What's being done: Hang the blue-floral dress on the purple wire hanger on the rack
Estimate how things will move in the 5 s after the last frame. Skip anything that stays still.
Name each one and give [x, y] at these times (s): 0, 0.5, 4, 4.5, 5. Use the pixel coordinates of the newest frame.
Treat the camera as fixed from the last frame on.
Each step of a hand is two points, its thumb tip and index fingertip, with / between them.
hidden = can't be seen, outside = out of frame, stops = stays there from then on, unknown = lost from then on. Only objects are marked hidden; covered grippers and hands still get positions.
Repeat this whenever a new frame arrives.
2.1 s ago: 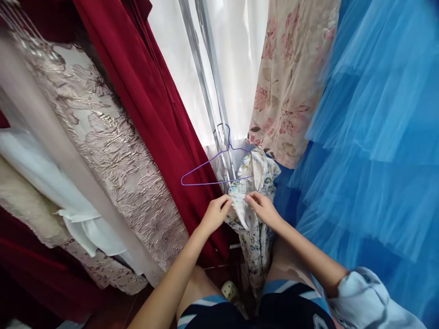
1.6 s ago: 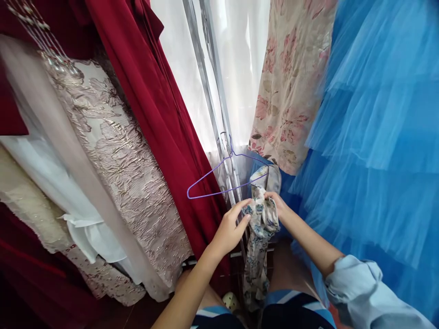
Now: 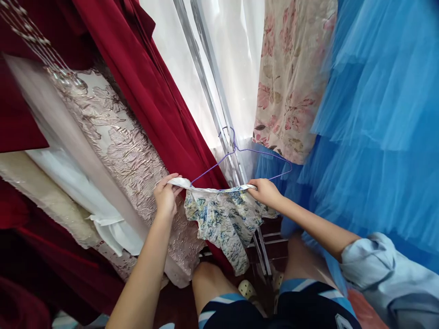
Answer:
blue-floral dress: [226, 222] [225, 227] [233, 234] [229, 235] [235, 232]
purple wire hanger: [238, 169] [238, 169] hidden [221, 170] [221, 170]
left hand: [175, 182]/[178, 175] [166, 189]/[166, 188] unknown
right hand: [249, 189]/[247, 190] [249, 188]/[247, 191] [254, 226]/[255, 221] [244, 239]/[245, 236] [254, 255]/[251, 257]

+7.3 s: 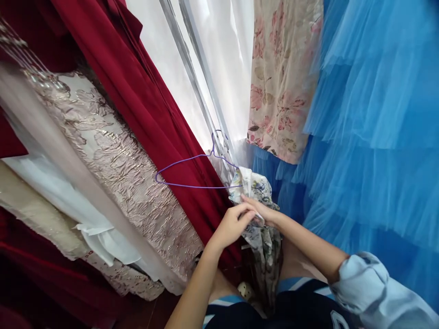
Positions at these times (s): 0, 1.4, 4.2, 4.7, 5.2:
blue-floral dress: [259, 224] [223, 227] [233, 234] [244, 224] [243, 228]
purple wire hanger: [208, 170] [208, 170] hidden [230, 160] [230, 160]
left hand: [252, 212]/[257, 212] [185, 174]/[188, 173] unknown
right hand: [241, 204]/[246, 216] [248, 190]/[248, 194] [257, 237]/[253, 241] [243, 240]/[244, 245] [249, 239]/[256, 250]

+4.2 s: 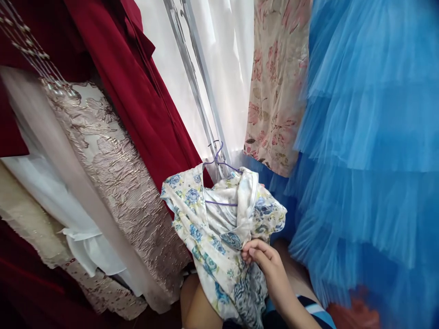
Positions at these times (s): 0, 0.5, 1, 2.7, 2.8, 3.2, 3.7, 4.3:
blue-floral dress: [225, 245] [237, 235] [236, 239] [232, 213] [231, 210] [251, 210] [257, 222] [244, 248]
right hand: [248, 248]/[244, 253] [235, 252]/[236, 257] [241, 251]/[247, 263] [236, 200]/[242, 207] [239, 209]/[246, 215] [240, 214]/[242, 216] [247, 195]/[249, 193] [252, 188]/[246, 189]

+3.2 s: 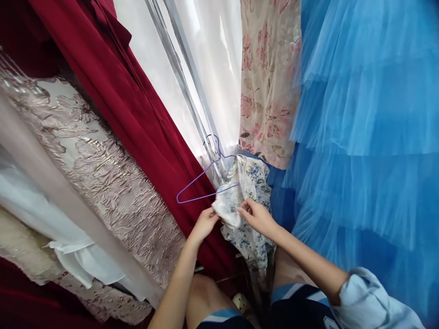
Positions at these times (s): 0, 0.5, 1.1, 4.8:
blue-floral dress: [250, 206] [257, 217] [245, 244] [214, 236]
left hand: [225, 212]/[222, 211] [228, 203]/[223, 187] [218, 223]/[219, 226] unknown
right hand: [240, 210]/[242, 212] [245, 190]/[247, 188] [249, 183]/[243, 184] [233, 264]/[232, 269]

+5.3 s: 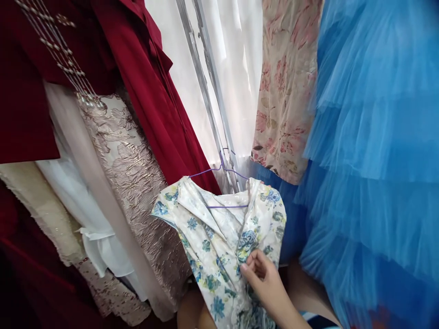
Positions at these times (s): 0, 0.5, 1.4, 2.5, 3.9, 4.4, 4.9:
blue-floral dress: [225, 251] [233, 251] [238, 239] [241, 228] [233, 219] [259, 243] [251, 283]
right hand: [246, 262]/[250, 271] [250, 261]/[261, 274] [253, 268]/[257, 273] [231, 189]/[230, 198] [245, 210]/[249, 216] [239, 233]/[245, 239] [244, 254]/[243, 254]

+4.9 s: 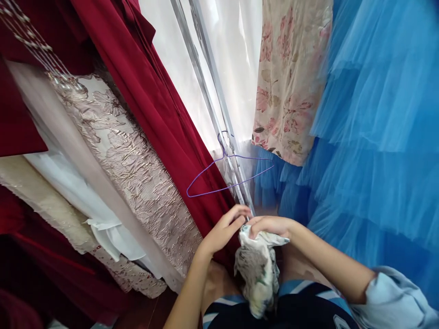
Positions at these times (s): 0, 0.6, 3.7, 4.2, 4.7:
blue-floral dress: [257, 263] [234, 235] [237, 226] [237, 228] [245, 230]
purple wire hanger: [228, 172] [228, 172] hidden hidden [237, 169]
left hand: [250, 222]/[256, 218] [186, 214]/[191, 220] unknown
right hand: [249, 237]/[248, 237] [250, 187]/[244, 186] [263, 252]/[255, 254] [267, 245]/[262, 251] [258, 237]/[255, 229]

